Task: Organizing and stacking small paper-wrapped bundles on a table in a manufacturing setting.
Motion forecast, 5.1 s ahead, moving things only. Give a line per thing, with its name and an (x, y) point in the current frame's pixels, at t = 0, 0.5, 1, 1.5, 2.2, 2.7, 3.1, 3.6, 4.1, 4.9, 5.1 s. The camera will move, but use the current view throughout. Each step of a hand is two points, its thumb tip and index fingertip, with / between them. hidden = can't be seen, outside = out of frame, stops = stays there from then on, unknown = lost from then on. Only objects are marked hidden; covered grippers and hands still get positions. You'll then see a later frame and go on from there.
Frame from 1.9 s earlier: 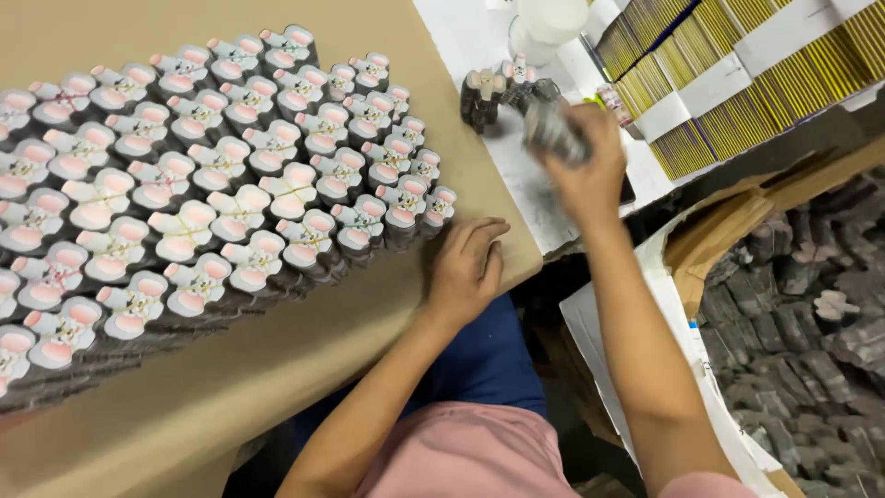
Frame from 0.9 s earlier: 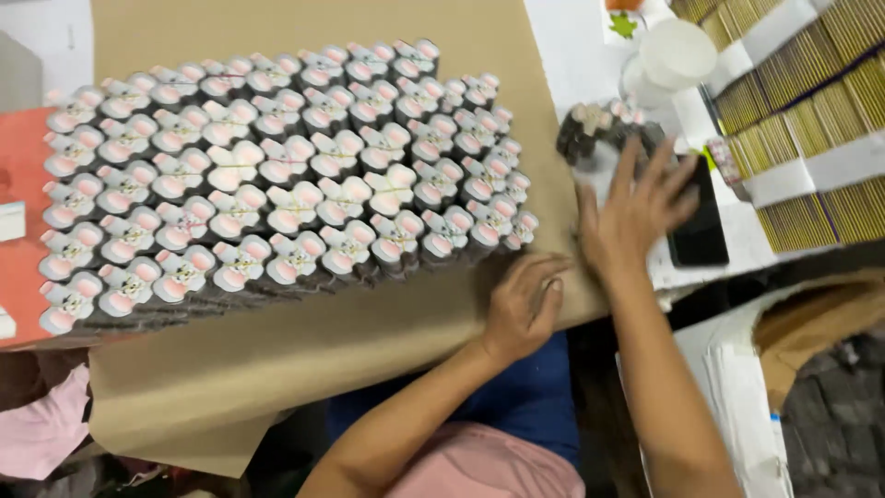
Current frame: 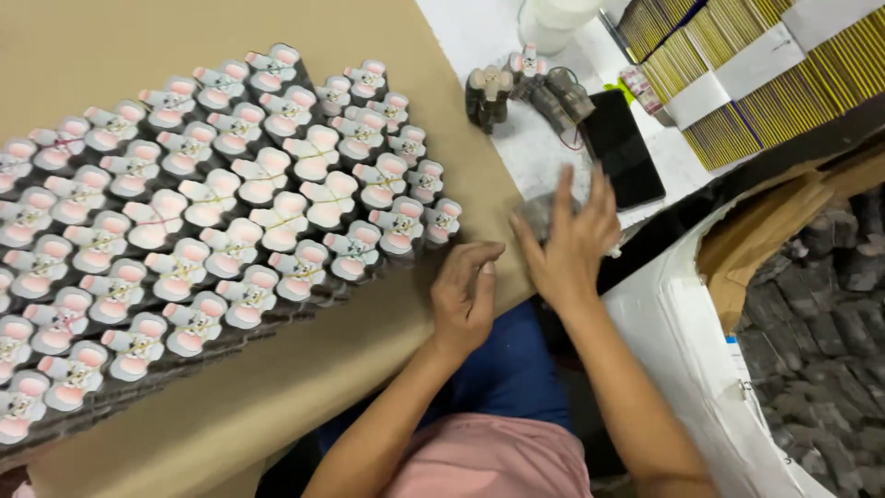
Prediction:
banded grey bundle of mouse cutouts: (542, 217) (543, 223) (562, 206) (554, 215) (359, 63) (321, 80) (336, 69) stops
banded grey bundle of mouse cutouts: (488, 97) (488, 97) (488, 97) (488, 97) (488, 97) (488, 97) (491, 113) (493, 130) (508, 152) (530, 186) (536, 195)
left hand: (486, 260)/(495, 245) (505, 258)/(502, 224) (546, 242)/(548, 183) (537, 247)/(527, 180) (407, 224)/(334, 137) (408, 218)/(338, 137) (396, 213)/(325, 133) (367, 118)/(334, 50) (371, 132)/(339, 70) (374, 130)/(340, 68) (368, 135)/(332, 75)
right hand: (515, 212)/(569, 158) (527, 253)/(561, 190) (550, 249)/(570, 184) (553, 255)/(568, 187) (393, 31)/(396, 42) (330, 69)/(338, 87) unknown

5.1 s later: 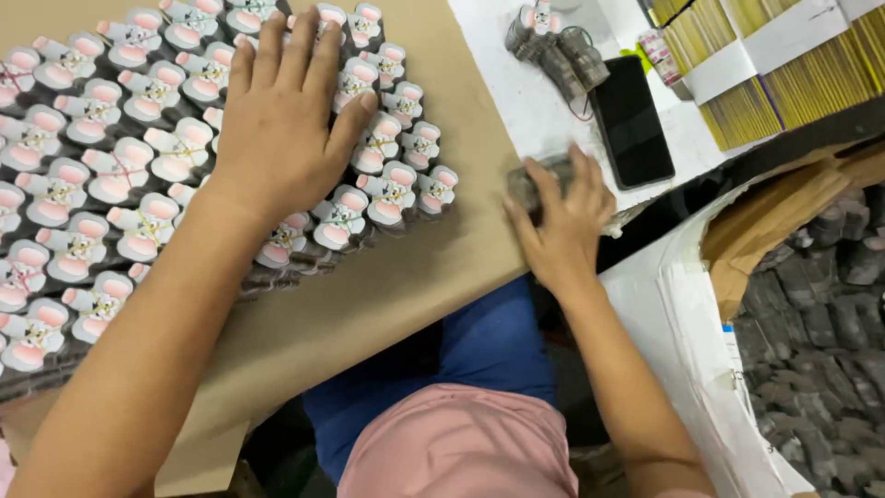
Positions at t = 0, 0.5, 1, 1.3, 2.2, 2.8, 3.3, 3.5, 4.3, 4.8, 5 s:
banded grey bundle of mouse cutouts: (542, 180) (554, 191) (557, 205) (554, 201) (563, 224) outside outside outside hidden hidden hidden
banded grey bundle of mouse cutouts: (574, 62) (574, 62) (574, 62) (574, 62) (574, 62) (574, 62) (574, 62) (574, 62) (648, 54) hidden hidden
left hand: (363, 100)/(324, 24) (543, 300)/(557, 214) (546, 251)/(544, 175) (549, 252)/(546, 168) (460, 249)/(470, 165) (335, 117)/(312, 48) (333, 113)/(276, 16) (337, 92)/(284, 4) (355, 75)/outside (362, 77)/outside (361, 77)/outside
right hand: (506, 197)/(529, 151) (537, 229)/(584, 157) (552, 250)/(573, 176) (561, 250)/(574, 179) (620, 229)/(566, 148) outside outside outside (585, 94)/(663, 13) (485, 141)/(516, 80) (464, 28)/outside

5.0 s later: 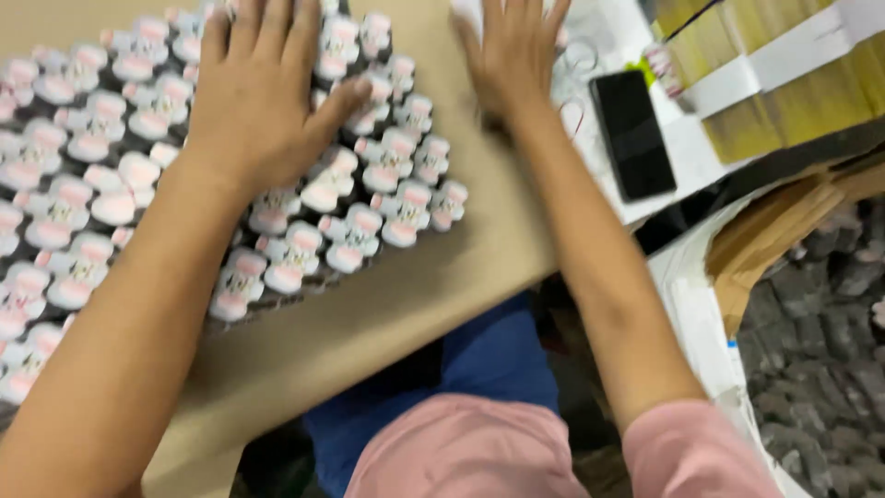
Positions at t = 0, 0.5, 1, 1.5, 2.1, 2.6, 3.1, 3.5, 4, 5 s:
banded grey bundle of mouse cutouts: hidden hidden (559, 185) (554, 230) (536, 222) (547, 219) (549, 221) (556, 268) (470, 193) (439, 185)
right hand: (460, 44)/(489, 12) (465, 61)/outside (534, 206)/(590, 150) (536, 260)/(563, 186) (534, 260)/(559, 176) (536, 252)/(573, 182) (542, 260)/(578, 190) (553, 307)/(598, 230) (478, 221)/(474, 148) (472, 218)/(456, 128)

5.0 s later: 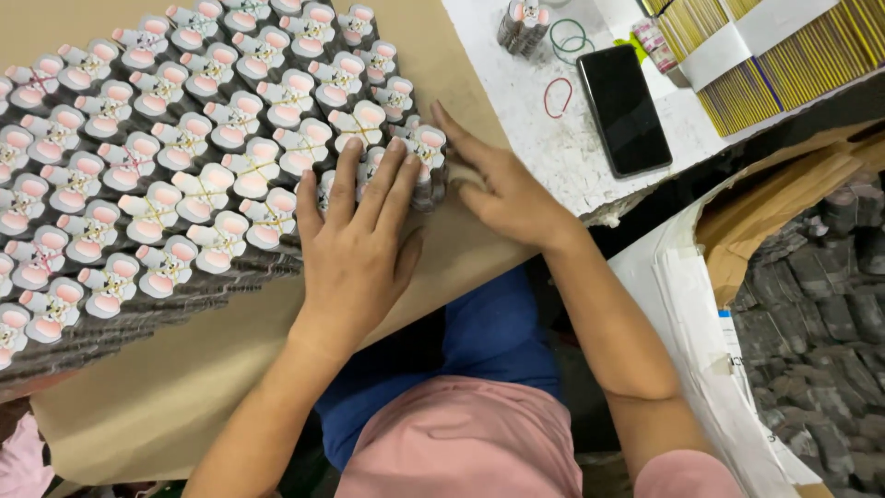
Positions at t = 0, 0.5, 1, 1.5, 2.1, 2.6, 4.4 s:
banded grey bundle of mouse cutouts: (423, 152) (473, 161) stops
left hand: (417, 237)/(413, 162) (491, 363)/(485, 358) (423, 319)/(416, 306) (426, 314)/(418, 298) (388, 314)/(374, 297) (391, 308)/(381, 297) (442, 288)/(439, 280)
right hand: (465, 189)/(442, 97) (629, 294)/(636, 250) outside outside unknown

